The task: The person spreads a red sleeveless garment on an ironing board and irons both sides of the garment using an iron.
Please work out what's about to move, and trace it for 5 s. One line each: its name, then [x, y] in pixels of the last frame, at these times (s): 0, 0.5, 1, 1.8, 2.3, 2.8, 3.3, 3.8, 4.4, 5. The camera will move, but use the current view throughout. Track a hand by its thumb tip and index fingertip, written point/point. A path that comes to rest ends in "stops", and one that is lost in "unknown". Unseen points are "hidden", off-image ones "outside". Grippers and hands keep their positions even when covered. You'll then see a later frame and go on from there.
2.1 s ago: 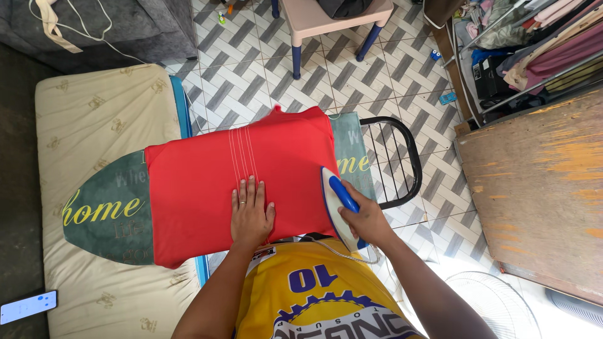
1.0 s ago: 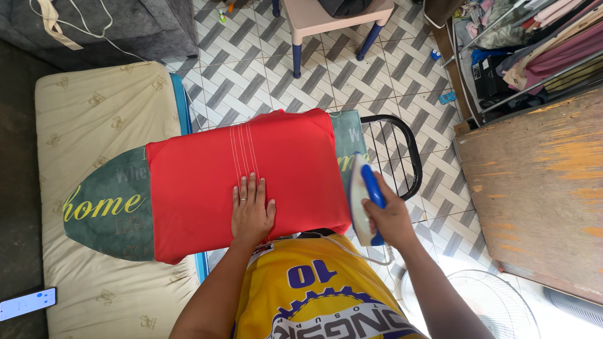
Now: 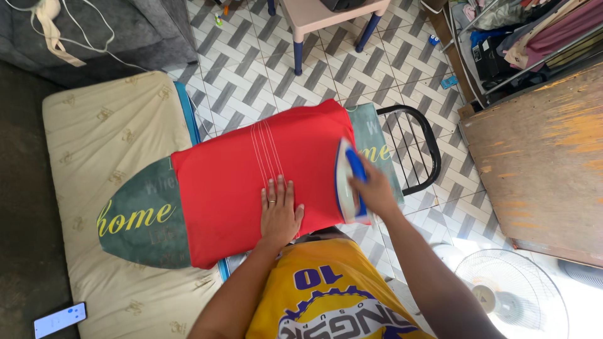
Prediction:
blue and white iron: [351, 181] [334, 200] [315, 177] [294, 208] [277, 204] [260, 176] [239, 156] [206, 195] [196, 199] [198, 196]
left hand: [302, 206]/[288, 182] [255, 216]/[241, 194] [242, 222]/[225, 201] [239, 221]/[224, 200] [237, 222]/[223, 201] [223, 233]/[212, 209] [181, 228]/[169, 207] [181, 230]/[171, 210] [190, 239]/[172, 223] [188, 242]/[183, 245]
right hand: [350, 175]/[360, 144] [332, 199]/[339, 173] [313, 175]/[318, 146] [291, 206]/[295, 177] [274, 206]/[278, 173] [254, 171]/[258, 141] [230, 153]/[241, 125] [197, 193]/[201, 159] [185, 198]/[186, 165] [189, 195]/[183, 165]

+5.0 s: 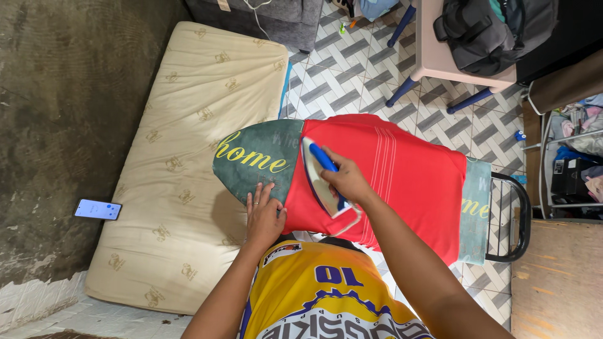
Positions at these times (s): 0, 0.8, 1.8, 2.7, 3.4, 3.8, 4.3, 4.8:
blue and white iron: [324, 177] [357, 186] [333, 214] [330, 194] [327, 195] [327, 178] [320, 205] [332, 193]
left hand: [284, 210]/[279, 210] [274, 217]/[266, 217] [278, 231]/[280, 233] [279, 234]/[281, 236] [278, 233]/[280, 235] [276, 233]/[277, 234] [276, 232]/[277, 234] [261, 229]/[264, 228]
right hand: [321, 173]/[323, 146] [357, 189]/[350, 158] [333, 221]/[315, 192] [326, 194]/[320, 166] [324, 192]/[317, 166] [322, 174]/[323, 147] [321, 210]/[307, 182] [330, 194]/[322, 164]

